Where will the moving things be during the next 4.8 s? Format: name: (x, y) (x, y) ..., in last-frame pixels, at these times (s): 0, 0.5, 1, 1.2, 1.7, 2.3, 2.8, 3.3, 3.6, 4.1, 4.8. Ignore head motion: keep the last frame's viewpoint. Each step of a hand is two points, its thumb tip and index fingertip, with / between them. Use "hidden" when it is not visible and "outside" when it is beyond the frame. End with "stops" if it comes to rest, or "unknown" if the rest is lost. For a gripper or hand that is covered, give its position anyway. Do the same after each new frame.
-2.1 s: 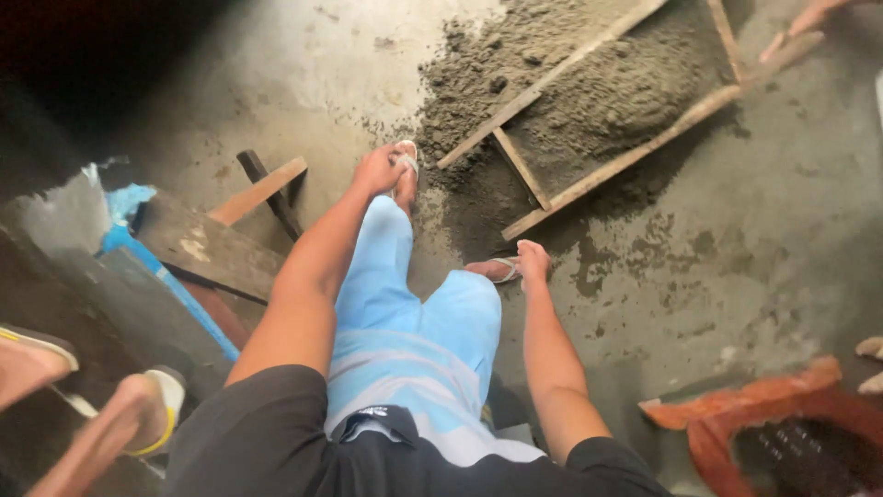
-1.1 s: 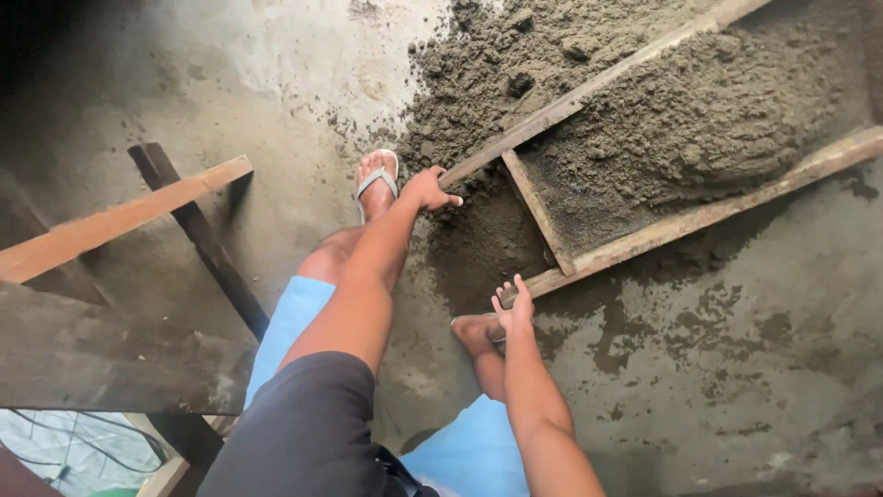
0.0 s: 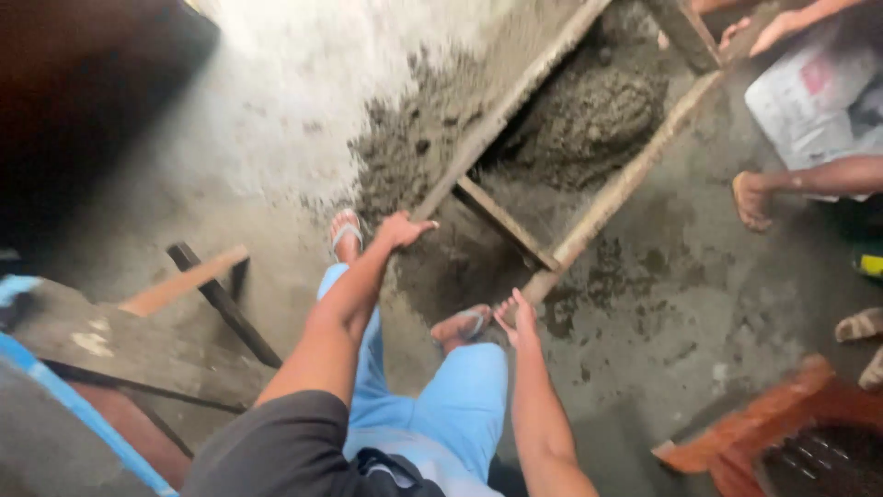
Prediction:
wooden-framed sand sieve: (586, 124) (654, 58) (640, 129) (644, 117) (662, 76) (683, 53) (586, 171) (669, 57) (585, 177) (627, 92) (638, 121)
left hand: (436, 215)/(410, 213) (455, 165)/(422, 195) (404, 244)/(393, 273) (427, 215)/(415, 248) (440, 201)/(421, 224) (499, 119)/(467, 150) (387, 257)/(366, 271) (474, 151)/(459, 165) (375, 288)/(368, 290) (502, 108)/(471, 148) (504, 167)/(476, 190)
right hand: (514, 283)/(509, 296) (595, 280)/(548, 284) (555, 344)/(511, 345) (576, 323)/(530, 328) (587, 305)/(540, 312) (650, 244)/(604, 255) (513, 353)/(474, 364) (628, 259)/(575, 274) (506, 366)/(474, 367) (654, 239)/(604, 257) (645, 277)/(590, 285)

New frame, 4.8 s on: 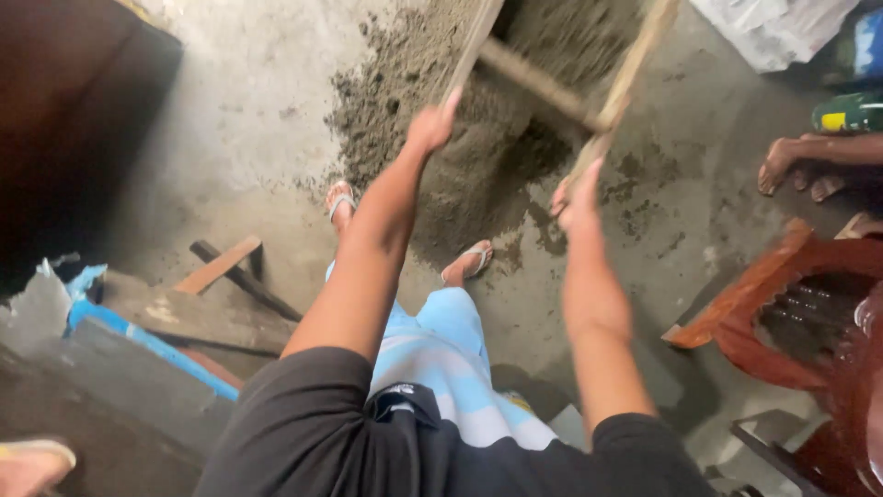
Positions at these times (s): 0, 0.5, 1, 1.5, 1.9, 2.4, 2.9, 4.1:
wooden-framed sand sieve: (573, 28) (549, 77) (571, 28) (549, 50) (575, 23) (538, 41) (517, 62) (544, 27)
left hand: (461, 90)/(445, 122) (395, 222)/(381, 232) (456, 54)/(442, 94) (431, 179)/(397, 194) (436, 128)/(424, 130) (410, 172)/(400, 171) (380, 197)/(368, 181) (407, 170)/(398, 167)
right hand: (602, 160)/(560, 182) (525, 269)/(494, 280) (609, 140)/(567, 165) (544, 219)/(509, 239) (602, 153)/(559, 187) (508, 220)/(513, 222) (484, 240)/(490, 245) (503, 220)/(502, 222)

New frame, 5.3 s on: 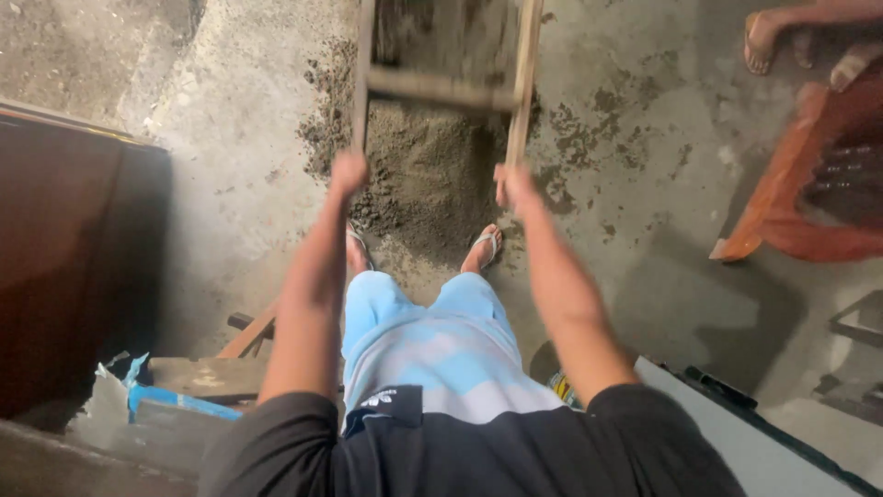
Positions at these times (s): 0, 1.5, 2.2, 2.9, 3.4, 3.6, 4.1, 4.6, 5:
wooden-framed sand sieve: (448, 34) (473, 56) (538, 85) (441, 99) (445, 125) (442, 103) (451, 83) (460, 27) (464, 86)
left hand: (369, 165)/(364, 168) (381, 124)/(385, 132) (374, 116)/(366, 113) (367, 154)/(366, 161) (375, 260)/(356, 238) (375, 219)/(353, 201) (383, 224)/(370, 215) (381, 103)/(379, 116) (394, 263)/(373, 245)
right hand: (499, 178)/(495, 182) (528, 137)/(528, 141) (514, 120)/(518, 126) (500, 173)/(495, 171) (480, 266)/(482, 266) (483, 234)/(482, 238) (494, 231)/(497, 234) (521, 121)/(523, 119) (498, 269)/(499, 273)

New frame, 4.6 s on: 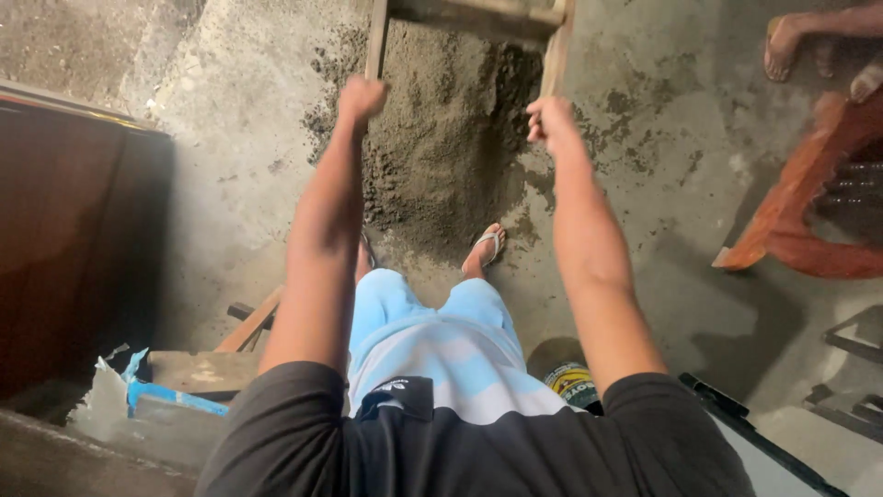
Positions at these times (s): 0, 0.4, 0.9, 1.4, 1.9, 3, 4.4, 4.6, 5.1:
wooden-framed sand sieve: (472, 14) (473, 75) (482, 13) (475, 46) (482, 16) (468, 58) outside hidden hidden
left hand: (386, 90)/(384, 103) (393, 254)/(373, 233) (393, 99)/(385, 108) (394, 217)/(379, 200) (399, 192)/(390, 185) (386, 248)/(377, 229) (273, 319)/(276, 308) (294, 282)/(296, 288) (435, 185)/(432, 174)
right hand: (529, 117)/(532, 115) (497, 264)/(497, 268) (534, 107)/(536, 121) (492, 239)/(498, 239) (512, 202)/(511, 210) (491, 251)/(497, 254) (432, 216)/(445, 215) (480, 233)/(488, 235) (554, 347)/(550, 346)

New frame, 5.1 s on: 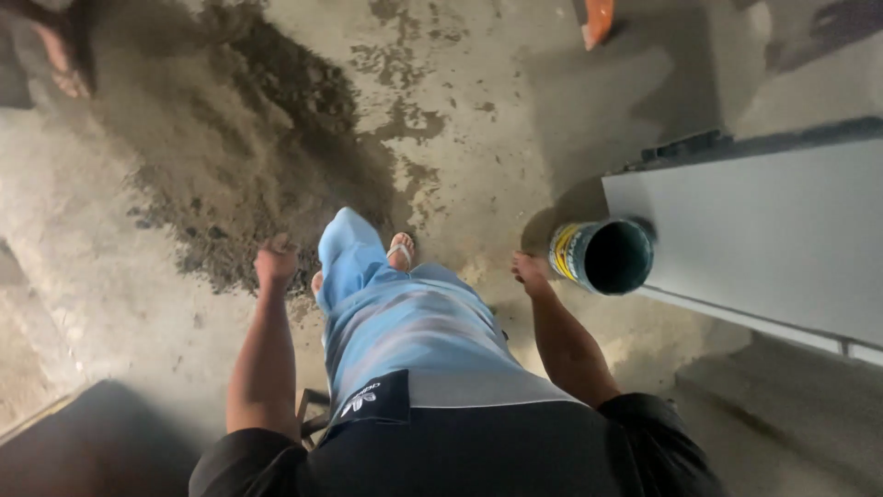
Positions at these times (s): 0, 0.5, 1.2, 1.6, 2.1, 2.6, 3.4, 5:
left hand: (291, 241)/(284, 233) (522, 133)/(517, 88) (409, 172)/(401, 184) (465, 118)/(453, 132) (380, 58)/(375, 74) (357, 33)/(348, 52) outside outside
right hand: (515, 255)/(514, 257) (473, 132)/(473, 117) (592, 37)/(585, 59) outside outside outside outside outside

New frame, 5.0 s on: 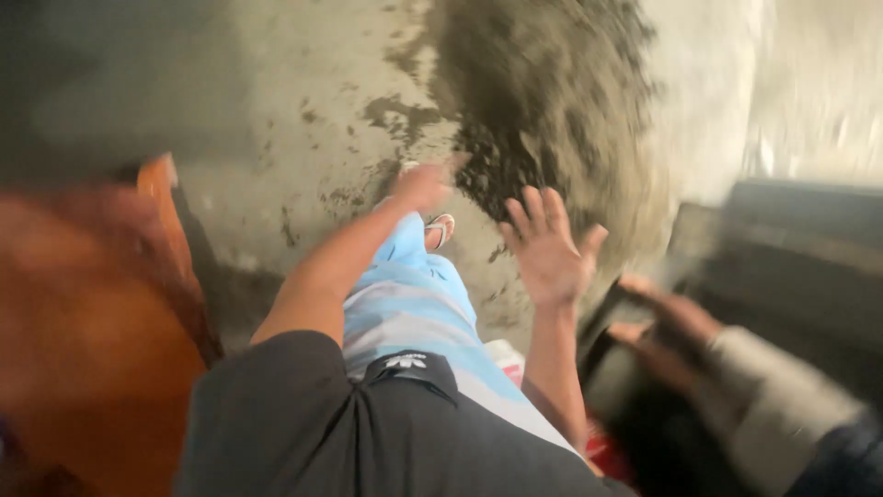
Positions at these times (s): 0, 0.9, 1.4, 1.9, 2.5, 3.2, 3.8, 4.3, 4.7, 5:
left hand: (446, 184)/(447, 175) (215, 166)/(216, 169) (91, 120)/(98, 131) outside outside outside outside outside outside outside
right hand: (602, 226)/(550, 188) outside outside outside outside outside outside outside outside outside

